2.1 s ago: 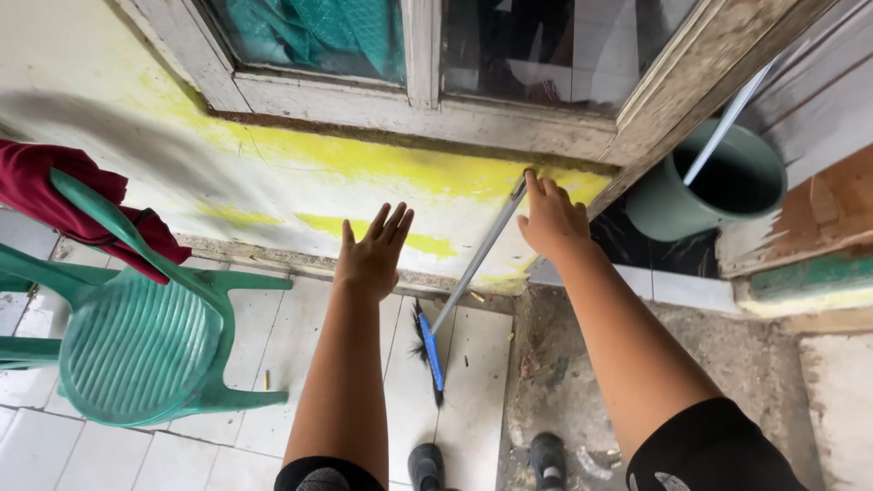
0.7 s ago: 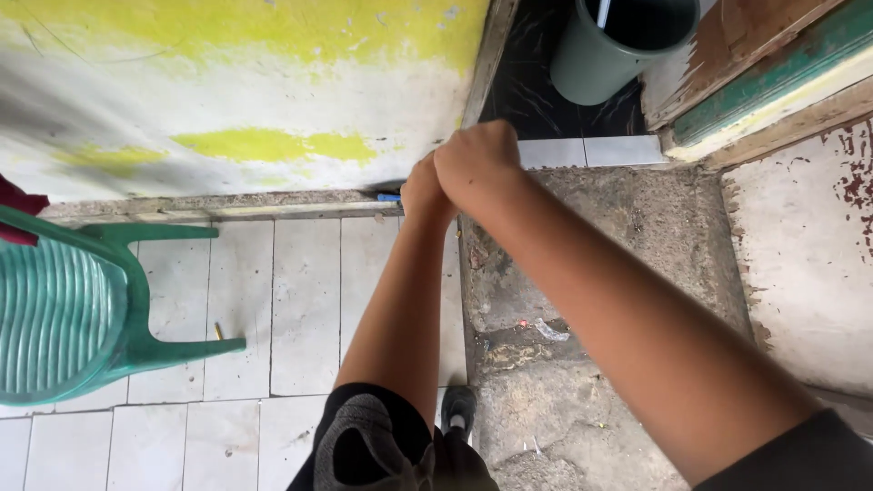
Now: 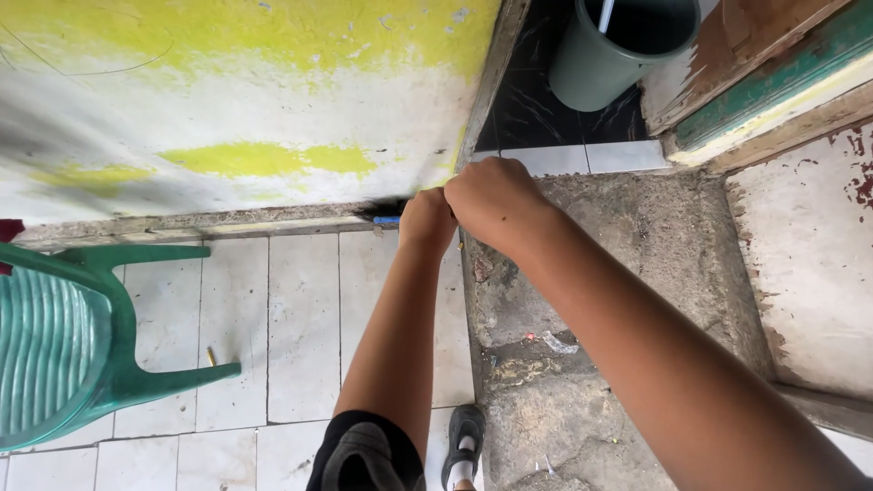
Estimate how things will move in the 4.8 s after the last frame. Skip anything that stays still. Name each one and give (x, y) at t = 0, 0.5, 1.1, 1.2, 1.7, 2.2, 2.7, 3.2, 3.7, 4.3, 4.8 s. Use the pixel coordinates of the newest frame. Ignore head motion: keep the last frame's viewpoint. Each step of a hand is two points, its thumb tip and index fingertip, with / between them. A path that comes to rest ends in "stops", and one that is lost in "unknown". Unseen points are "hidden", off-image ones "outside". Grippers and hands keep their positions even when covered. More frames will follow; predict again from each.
blue broom with grey handle: (390, 220) (395, 254) (403, 317) (393, 306) (357, 244) (381, 316) (456, 234) (434, 238) (436, 274) (450, 254) (416, 316)
left hand: (452, 210)/(449, 207) (458, 258)/(451, 252) (478, 227)/(469, 220) (467, 222)/(453, 213) (423, 257)/(423, 246) (525, 232)/(508, 247) (545, 236)/(538, 219) (517, 237)/(510, 214) (524, 273)/(514, 254) (515, 287)/(515, 288) (549, 304)/(540, 288)
right hand: (476, 204)/(474, 205) (462, 256)/(459, 256) (401, 149)/(441, 187) (389, 172)/(426, 203) (393, 268)/(416, 285) (496, 172)/(522, 207) (553, 201)/(567, 236) (505, 231)/(519, 258) (518, 246)/(529, 272) (496, 296)/(509, 319) (562, 253)/(574, 288)

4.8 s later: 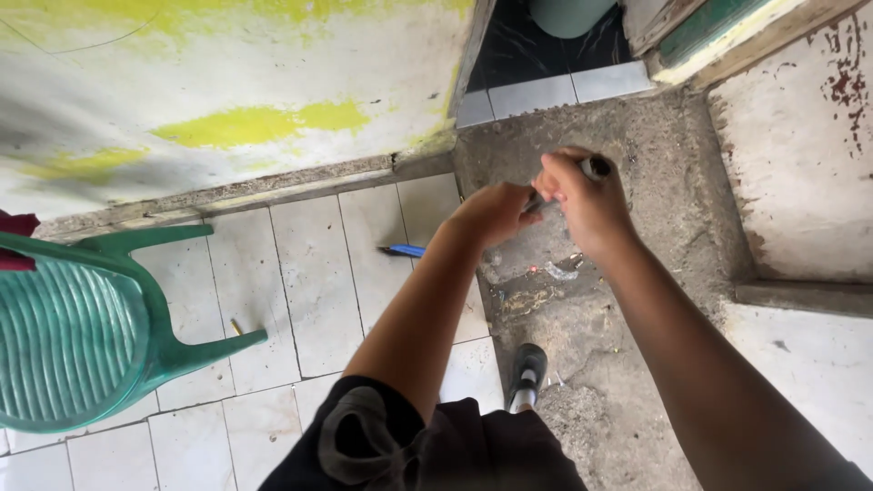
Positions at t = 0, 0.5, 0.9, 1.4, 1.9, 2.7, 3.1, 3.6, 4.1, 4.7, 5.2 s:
blue broom with grey handle: (412, 251) (477, 159) (491, 211) (517, 134) (510, 183) (501, 197) (487, 246) (498, 369) (479, 234) (481, 226) (515, 324)
left hand: (539, 223)/(529, 209) (534, 173)/(527, 152) (576, 149)/(556, 152) (554, 132)/(553, 119) (571, 186)/(571, 167) (551, 211)/(536, 203) (546, 220)/(540, 210) (567, 299)/(539, 306) (533, 208)/(521, 203) (549, 210)/(533, 191) (601, 287)/(575, 269)
right hand: (548, 162)/(563, 194) (540, 146)/(557, 168) (576, 98)/(598, 115) (603, 130)/(588, 130) (606, 200)/(604, 200) (562, 230)/(562, 232) (586, 225)/(583, 226) (586, 299)/(588, 290) (561, 218)/(560, 212) (581, 208)/(581, 205) (618, 277)/(603, 273)

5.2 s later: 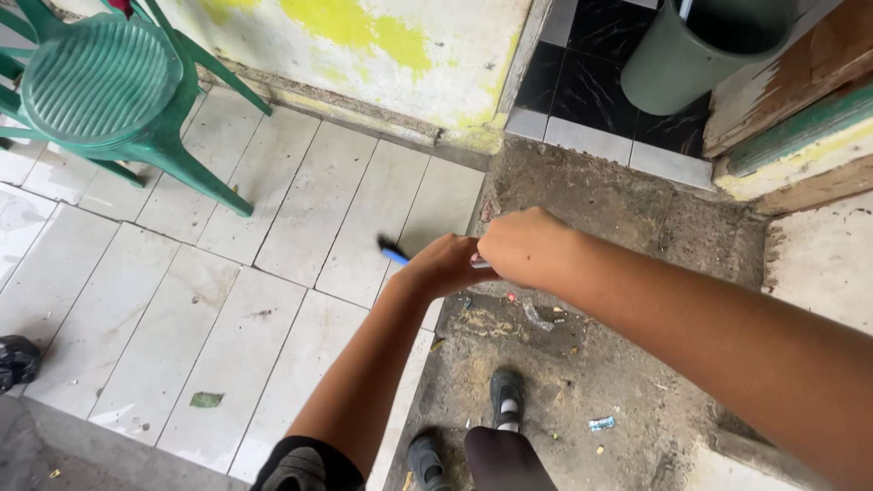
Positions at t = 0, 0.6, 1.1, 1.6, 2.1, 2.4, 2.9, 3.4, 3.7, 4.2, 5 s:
blue broom with grey handle: (397, 256) (403, 181) (468, 128) (424, 202) (425, 424) (458, 436) (553, 371) outside (656, 411) (790, 485) (824, 409)
left hand: (503, 277)/(494, 254) (523, 171)/(512, 155) (523, 164)/(524, 147) (502, 236)/(496, 212) (495, 411)/(492, 382) (547, 378)/(530, 376) (637, 354)/(624, 331) (861, 411)/(855, 414) (731, 370)/(710, 372) (804, 403)/(793, 407) (781, 426)/(785, 420)
right hand: (520, 267)/(511, 259) (535, 161)/(535, 146) (535, 163)/(534, 165) (517, 225)/(515, 224) (512, 402)/(501, 387) (530, 317)/(549, 329) (689, 349)/(707, 386) outside (839, 359)/(857, 400) (798, 375)/(831, 418) (833, 399)/(858, 440)

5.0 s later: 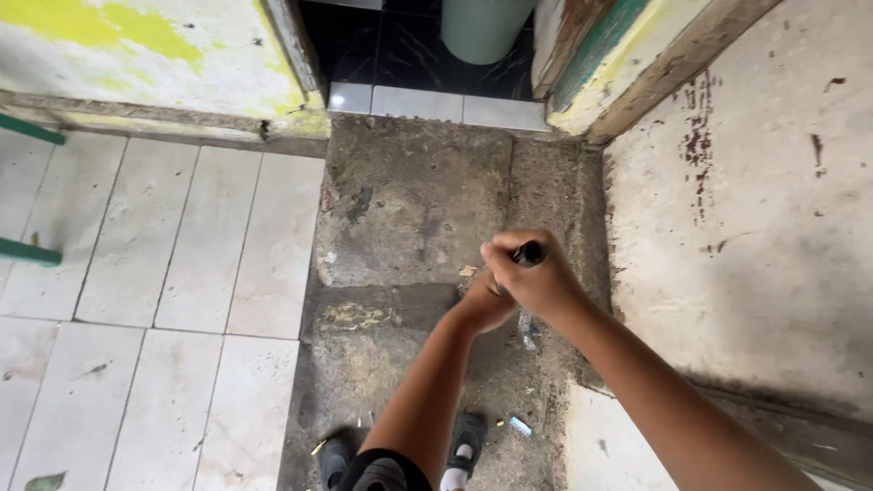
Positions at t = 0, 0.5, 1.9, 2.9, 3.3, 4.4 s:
blue broom with grey handle: (518, 262) (444, 201) hidden (445, 216) (392, 249) (489, 265)
left hand: (518, 289)/(525, 283) (556, 163)/(584, 112) (603, 3)/(574, 26) (544, 220)/(541, 215) (504, 211)/(501, 215) (647, 236)/(610, 226)
right hand: (483, 249)/(505, 277) (599, 67)/(613, 131) outside/(574, 2) (530, 164)/(541, 203) (467, 140)/(475, 177) (652, 156)/(676, 191)

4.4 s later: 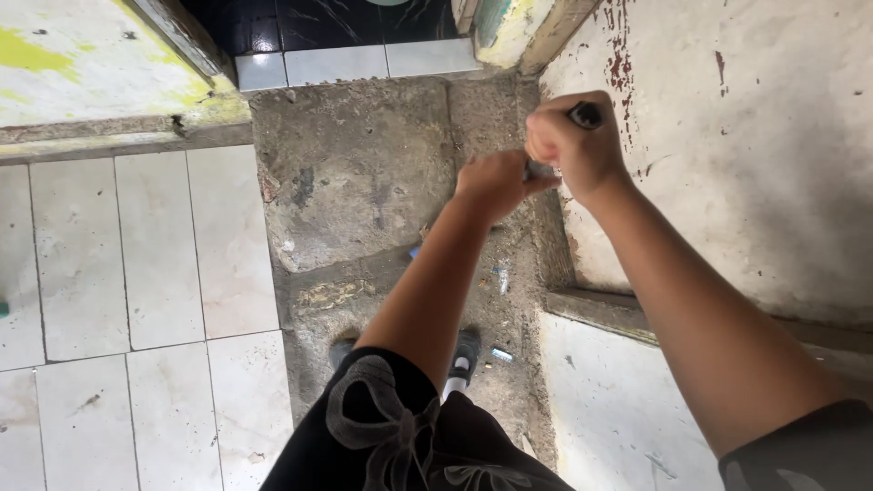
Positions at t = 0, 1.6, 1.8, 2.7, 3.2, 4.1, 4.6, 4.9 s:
blue broom with grey handle: (416, 252) (492, 78) (519, 80) (554, 91) (583, 213) (596, 197) (604, 111) (548, 141)
right hand: (543, 118)/(570, 151) (625, 52)/(617, 70) (608, 69)/(599, 93) (654, 92)/(641, 126) (770, 46)/(756, 94) (798, 104)/(760, 158) (697, 114)/(677, 159) (698, 133)/(675, 167)

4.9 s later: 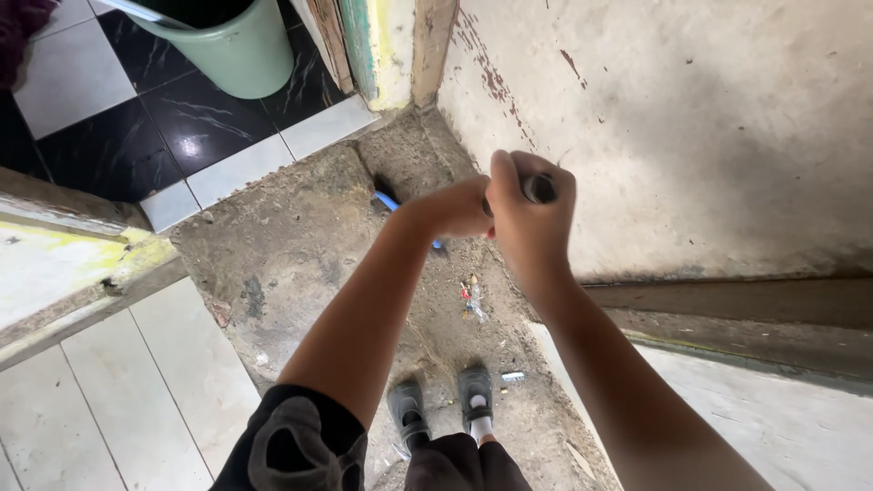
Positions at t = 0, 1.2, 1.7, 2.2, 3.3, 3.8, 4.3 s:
blue broom with grey handle: (393, 205) (496, 233) (474, 239) (492, 297) (394, 372) (349, 313) (320, 316)
left hand: (502, 224)/(500, 229) (558, 248)/(555, 241) (561, 235)/(557, 226) (559, 309)/(550, 309) (532, 325)/(518, 327) (421, 256)/(401, 230) (414, 266)/(386, 255)
right hand: (500, 154)/(495, 192) (564, 220)/(583, 262) (583, 226)/(603, 272) (566, 299)/(589, 340) (529, 334)/(539, 362) (378, 276)/(400, 270) (402, 281)/(406, 264)

